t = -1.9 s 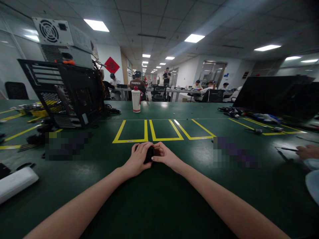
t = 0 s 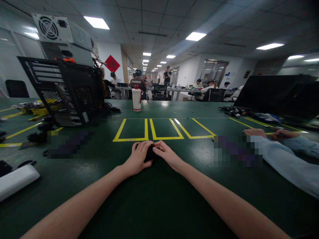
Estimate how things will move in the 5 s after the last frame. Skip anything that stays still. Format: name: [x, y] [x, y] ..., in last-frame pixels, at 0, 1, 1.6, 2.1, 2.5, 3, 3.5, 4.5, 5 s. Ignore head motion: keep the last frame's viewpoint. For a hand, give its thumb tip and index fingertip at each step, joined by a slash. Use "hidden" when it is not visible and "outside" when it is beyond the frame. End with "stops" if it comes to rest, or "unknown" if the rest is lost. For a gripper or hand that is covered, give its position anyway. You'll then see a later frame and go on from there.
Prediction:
right hand: [153, 150]/[153, 146] [154, 155]/[154, 147] [153, 157]/[154, 147] [152, 155]/[154, 147] [154, 149]/[153, 146] [153, 152]/[154, 148] [153, 156]/[154, 148] [153, 153]/[153, 146] [154, 149]/[153, 146]

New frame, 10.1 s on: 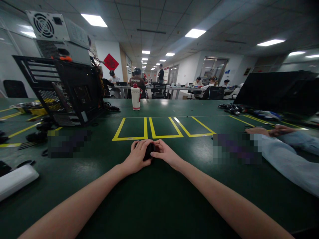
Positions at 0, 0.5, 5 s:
right hand: [152, 154]/[152, 145] [153, 150]/[152, 144] [137, 196]/[131, 188]

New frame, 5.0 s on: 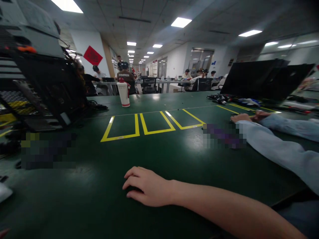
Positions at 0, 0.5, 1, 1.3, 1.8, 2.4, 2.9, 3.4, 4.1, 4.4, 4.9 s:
small black plastic part: hidden [135, 142] [142, 138] [139, 136] [142, 139] stops
right hand: [129, 198]/[122, 190] [144, 144]/[142, 141] [144, 136]/[144, 132] [144, 137]/[143, 133] [146, 142]/[143, 135] [145, 142]/[145, 138] [145, 145]/[143, 138] [145, 141]/[143, 137] stops

